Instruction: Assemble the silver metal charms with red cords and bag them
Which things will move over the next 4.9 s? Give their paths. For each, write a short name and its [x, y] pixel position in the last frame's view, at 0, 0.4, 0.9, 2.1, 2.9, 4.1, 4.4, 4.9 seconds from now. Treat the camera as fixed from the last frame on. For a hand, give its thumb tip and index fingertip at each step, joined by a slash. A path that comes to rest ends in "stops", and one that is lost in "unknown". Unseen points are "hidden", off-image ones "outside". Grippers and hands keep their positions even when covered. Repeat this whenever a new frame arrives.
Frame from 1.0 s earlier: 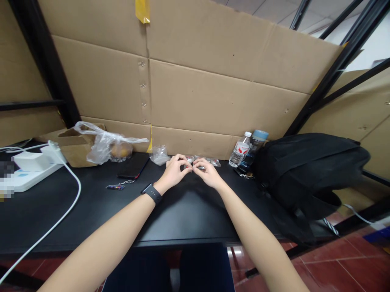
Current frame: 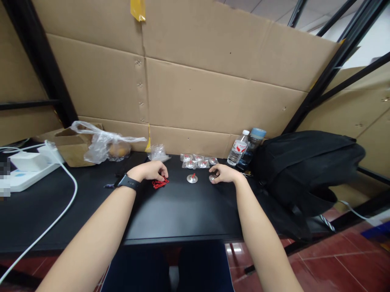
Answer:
round silver metal charm: [192, 179] [192, 179] [192, 179] [192, 179] [192, 179] [192, 179] [190, 167] [190, 169]
round silver metal charm: [213, 178] [213, 177] [201, 166] [193, 165] [192, 170] [182, 170] [186, 167] hidden
short red cord: hidden [169, 177] [184, 168] [189, 164] [191, 169] hidden hidden hidden
left hand: [163, 181]/[166, 178] [169, 176]/[169, 176] [186, 169]/[183, 170] [189, 163]/[189, 164] [192, 174]/[191, 171] [181, 168]/[181, 172] [186, 167]/[186, 169] [186, 171]/[186, 171]
right hand: [213, 184]/[209, 173] [214, 181]/[210, 175] [199, 174]/[197, 165] [193, 161]/[190, 166] [191, 170]/[192, 173] [193, 177]/[192, 177] [190, 167]/[192, 166] [186, 172]/[185, 166]

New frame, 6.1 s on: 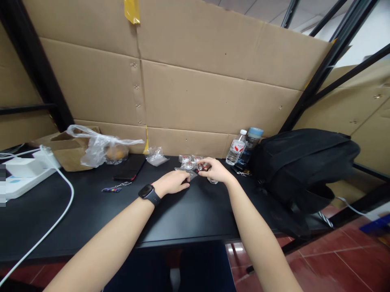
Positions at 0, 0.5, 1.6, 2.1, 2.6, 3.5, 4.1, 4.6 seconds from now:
round silver metal charm: [204, 167] [202, 178] [199, 179] [193, 182] hidden hidden hidden hidden
left hand: [189, 185]/[190, 184] [182, 187]/[196, 188] [180, 188]/[195, 191] [180, 188]/[195, 192] [181, 191]/[194, 193] [181, 177]/[183, 167] [181, 180]/[185, 178] [185, 176]/[186, 175]
right hand: [200, 174]/[197, 165] [200, 189]/[200, 181] [197, 191]/[199, 184] [196, 186]/[195, 182] [192, 176]/[191, 167] [196, 176]/[193, 166] [193, 178]/[190, 178] [193, 170]/[195, 173]

